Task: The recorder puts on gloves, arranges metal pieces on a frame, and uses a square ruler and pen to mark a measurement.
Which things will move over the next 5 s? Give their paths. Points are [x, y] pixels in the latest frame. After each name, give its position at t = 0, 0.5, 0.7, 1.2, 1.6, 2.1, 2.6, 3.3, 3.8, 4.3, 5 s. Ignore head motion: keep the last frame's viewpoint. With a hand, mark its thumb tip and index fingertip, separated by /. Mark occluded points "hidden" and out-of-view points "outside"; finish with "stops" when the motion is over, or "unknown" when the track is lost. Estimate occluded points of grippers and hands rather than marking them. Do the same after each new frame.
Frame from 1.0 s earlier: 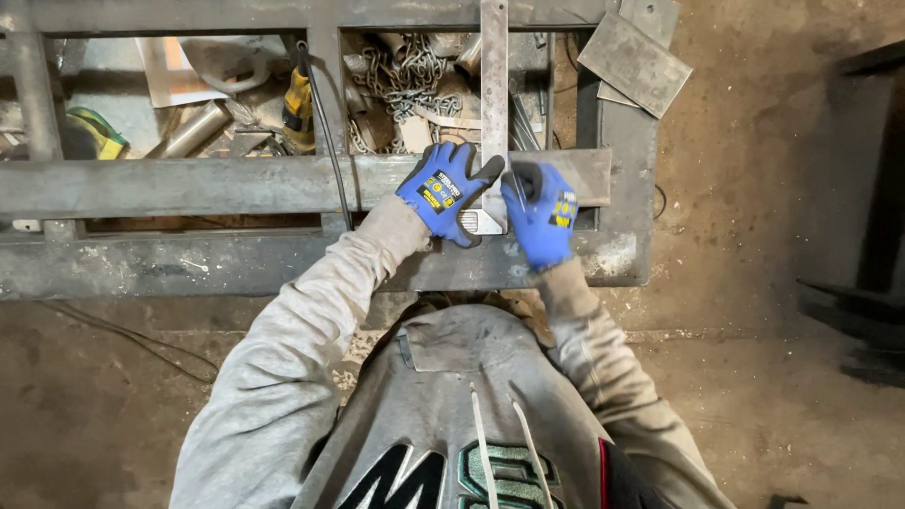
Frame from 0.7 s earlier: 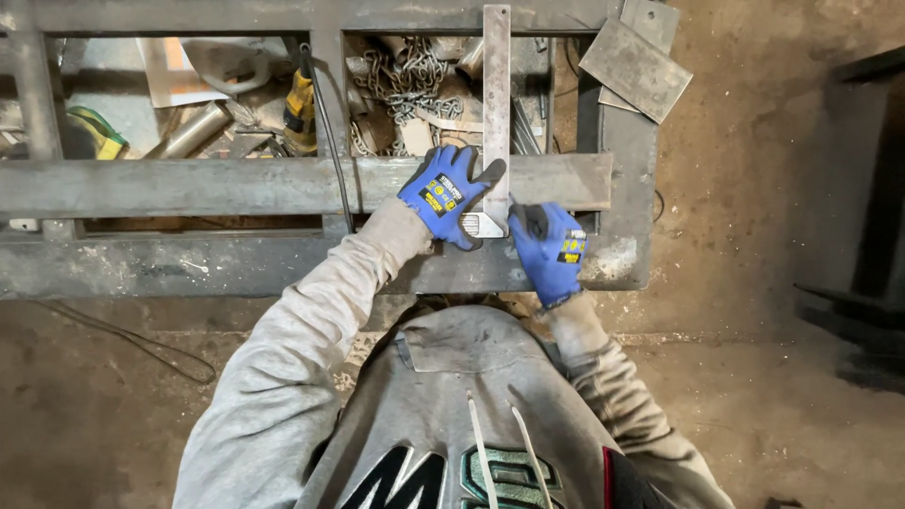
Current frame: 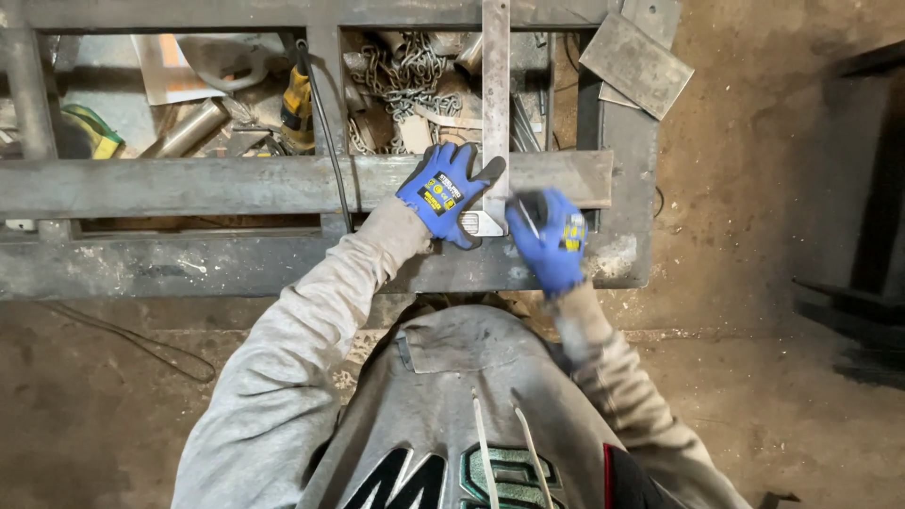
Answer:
blue pen: [527, 219] [522, 219] [519, 194] [522, 211] [525, 197] [525, 235] [530, 218] [530, 177] [542, 191] [540, 159] [548, 152]
right hand: [509, 202]/[521, 193] [507, 213]/[516, 199] [510, 185]/[518, 177] [503, 199]/[516, 189] [507, 184]/[519, 178] [508, 220]/[518, 211] [511, 211]/[519, 198] [514, 169]/[522, 163] [528, 193]/[527, 187] [522, 183]/[531, 180] [523, 186]/[527, 171]

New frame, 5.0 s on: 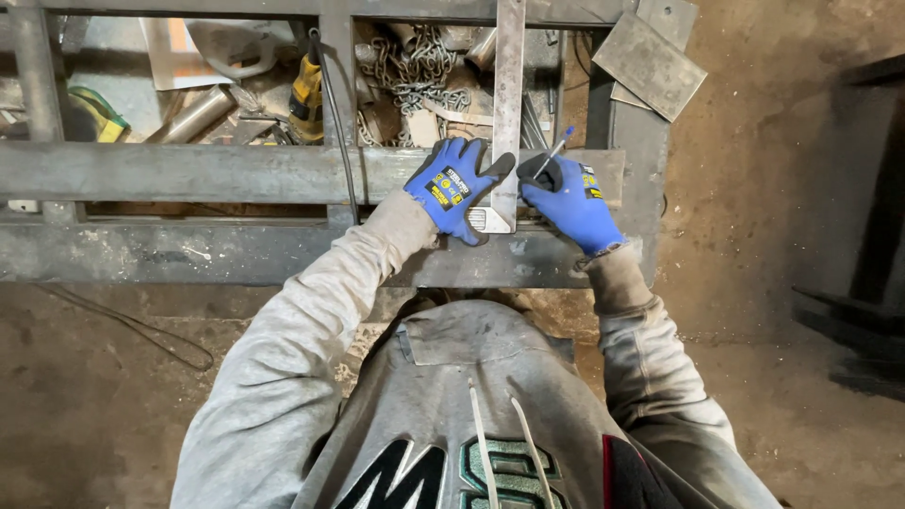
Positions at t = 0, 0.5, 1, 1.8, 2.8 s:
blue pen: [552, 154] [544, 160] [547, 158] [542, 161] [557, 128]
right hand: [526, 187]/[530, 172] [527, 193]/[525, 176] [526, 195]/[524, 177] [528, 196]/[525, 179] [528, 160]/[526, 150]

